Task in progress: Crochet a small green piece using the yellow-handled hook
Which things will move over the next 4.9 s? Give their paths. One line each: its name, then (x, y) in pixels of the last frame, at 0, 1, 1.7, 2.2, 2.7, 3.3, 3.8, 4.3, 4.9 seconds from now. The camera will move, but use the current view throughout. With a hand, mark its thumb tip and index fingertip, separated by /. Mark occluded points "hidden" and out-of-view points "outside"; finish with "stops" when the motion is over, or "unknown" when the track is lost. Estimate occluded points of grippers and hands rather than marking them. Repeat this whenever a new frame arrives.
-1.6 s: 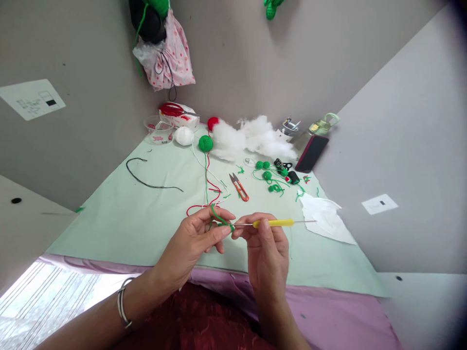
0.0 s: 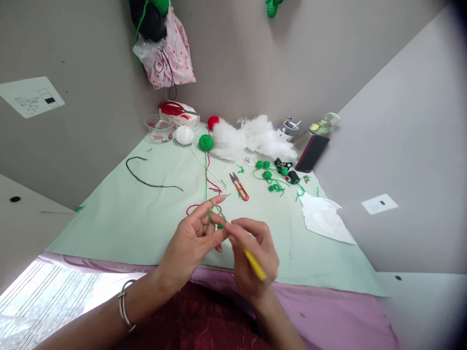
yellow-handled crochet hook: (254, 263) (265, 226) (280, 236) (277, 245) (259, 252) (275, 222) (246, 272) (263, 253) (273, 221)
left hand: (238, 228)/(228, 198) (235, 227)/(233, 203) (227, 224)/(228, 205) (230, 221)/(230, 203) (230, 218)/(231, 205) (228, 223)/(229, 207) (232, 228)/(229, 203) (232, 224)/(229, 201) (227, 224)/(230, 206)
right hand: (235, 235)/(226, 227) (244, 220)/(235, 219) (256, 227)/(241, 230) (248, 230)/(235, 225) (241, 231)/(230, 223) (260, 219)/(245, 222) (232, 240)/(223, 230) (236, 232)/(227, 223) (257, 219)/(243, 221)

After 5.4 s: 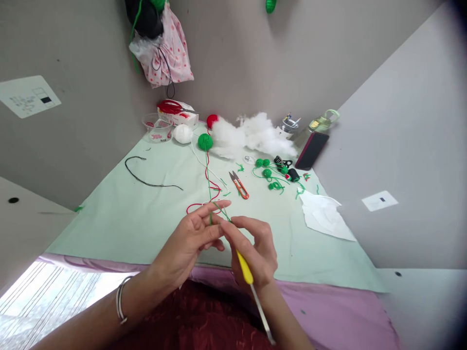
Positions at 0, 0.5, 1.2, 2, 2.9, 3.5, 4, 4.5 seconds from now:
yellow-handled crochet hook: (244, 267) (245, 264) (270, 226) (252, 266) (282, 232) (266, 229) (261, 224) (276, 236)
small green crochet piece: hidden hidden (227, 226) (220, 224) (222, 225) (225, 225) (223, 223) (218, 222)
left hand: (232, 223)/(230, 203) (231, 220)/(230, 200) (229, 221)/(231, 200) (229, 223)/(226, 198) (226, 221)/(224, 199) (229, 221)/(230, 201) (225, 218)/(226, 199) (223, 219)/(224, 201)
right hand: (234, 237)/(223, 227) (234, 231)/(224, 223) (247, 220)/(237, 218) (233, 239)/(220, 230) (255, 224)/(240, 222) (241, 220)/(229, 218) (241, 217)/(232, 219) (249, 228)/(234, 223)

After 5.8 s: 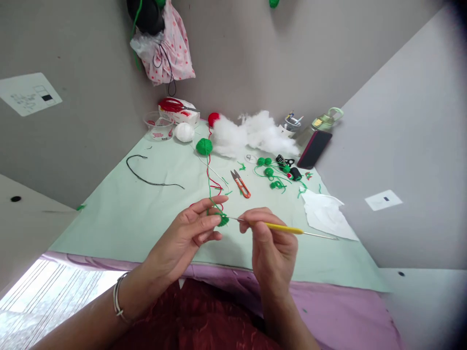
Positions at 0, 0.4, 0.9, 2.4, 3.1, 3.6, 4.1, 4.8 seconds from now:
yellow-handled crochet hook: (280, 227) (275, 218) (264, 259) (268, 229) (244, 268) (272, 238) (264, 227) (268, 253)
small green crochet piece: (223, 220) (226, 224) (225, 224) (229, 228) (220, 223) (227, 227) (226, 226) (224, 223)
left hand: (226, 216)/(228, 201) (226, 220)/(229, 203) (227, 216)/(230, 204) (232, 225)/(233, 206) (228, 221)/(225, 198) (230, 223)/(229, 203) (228, 221)/(229, 202) (226, 218)/(227, 203)
right hand: (254, 220)/(244, 221) (258, 216)/(245, 220) (240, 234)/(229, 226) (246, 221)/(235, 221) (232, 238)/(219, 231) (241, 226)/(230, 223) (243, 220)/(235, 219) (242, 232)/(231, 223)

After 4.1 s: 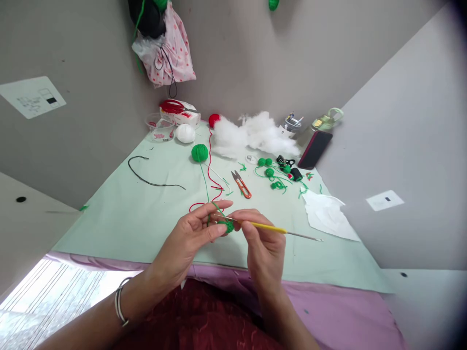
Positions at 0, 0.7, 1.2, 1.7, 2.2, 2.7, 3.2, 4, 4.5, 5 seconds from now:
yellow-handled crochet hook: (266, 227) (270, 252) (253, 257) (270, 227) (269, 218) (290, 235) (284, 232) (281, 236) (240, 269) (269, 226)
right hand: (244, 219)/(236, 219) (244, 231)/(233, 222) (239, 230)/(228, 221) (246, 222)/(237, 219) (256, 215)/(244, 222) (267, 225)/(255, 222) (261, 225)/(247, 227) (256, 227)/(241, 229) (230, 238)/(219, 230) (246, 218)/(237, 218)

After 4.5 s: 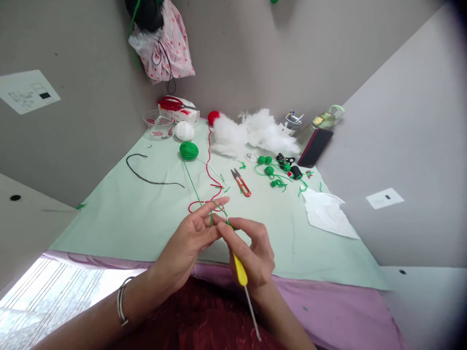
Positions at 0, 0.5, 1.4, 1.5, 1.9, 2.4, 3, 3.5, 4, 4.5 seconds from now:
yellow-handled crochet hook: (239, 268) (269, 225) (282, 233) (271, 224) (276, 238) (273, 215) (250, 262) (268, 231) (267, 222) (269, 226)
left hand: (232, 222)/(229, 199) (230, 221)/(232, 204) (225, 215)/(228, 198) (226, 217)/(226, 195) (227, 214)/(230, 204) (226, 218)/(228, 201) (229, 220)/(226, 198) (231, 219)/(228, 196) (227, 218)/(228, 199) (229, 221)/(226, 195)
right hand: (229, 237)/(219, 229) (247, 217)/(237, 216) (252, 222)/(240, 218) (251, 218)/(238, 219) (247, 225)/(238, 218) (258, 212)/(244, 215) (233, 234)/(221, 226) (238, 221)/(228, 216) (245, 216)/(235, 215) (246, 220)/(234, 220)

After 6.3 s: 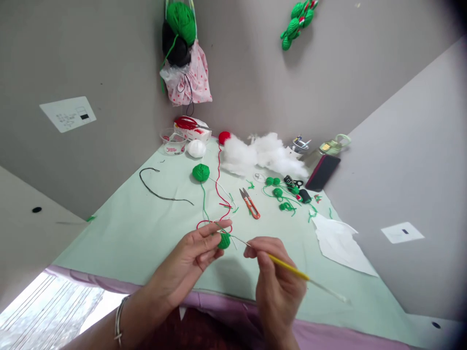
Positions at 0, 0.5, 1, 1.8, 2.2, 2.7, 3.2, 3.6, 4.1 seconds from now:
yellow-handled crochet hook: (286, 265) (269, 249) (285, 251) (279, 256) (281, 257) (277, 258) (263, 289) (273, 248) (268, 253)
small green crochet piece: (224, 240) (228, 251) (225, 248) (229, 252) (230, 252) (230, 253) (231, 259) (230, 250) (231, 254)
left hand: (228, 235)/(233, 226) (229, 244)/(231, 224) (230, 242)/(229, 229) (232, 246)/(232, 232) (232, 247)/(232, 231) (232, 248)/(232, 232) (232, 242)/(234, 228) (236, 246)/(235, 227) (237, 250)/(235, 230)
right hand: (255, 249)/(244, 248) (246, 242)/(237, 241) (266, 241)/(252, 245) (256, 247)/(242, 255) (258, 248)/(244, 256) (254, 249)/(241, 255) (240, 258)/(232, 249) (253, 240)/(242, 244) (243, 245)/(235, 244)

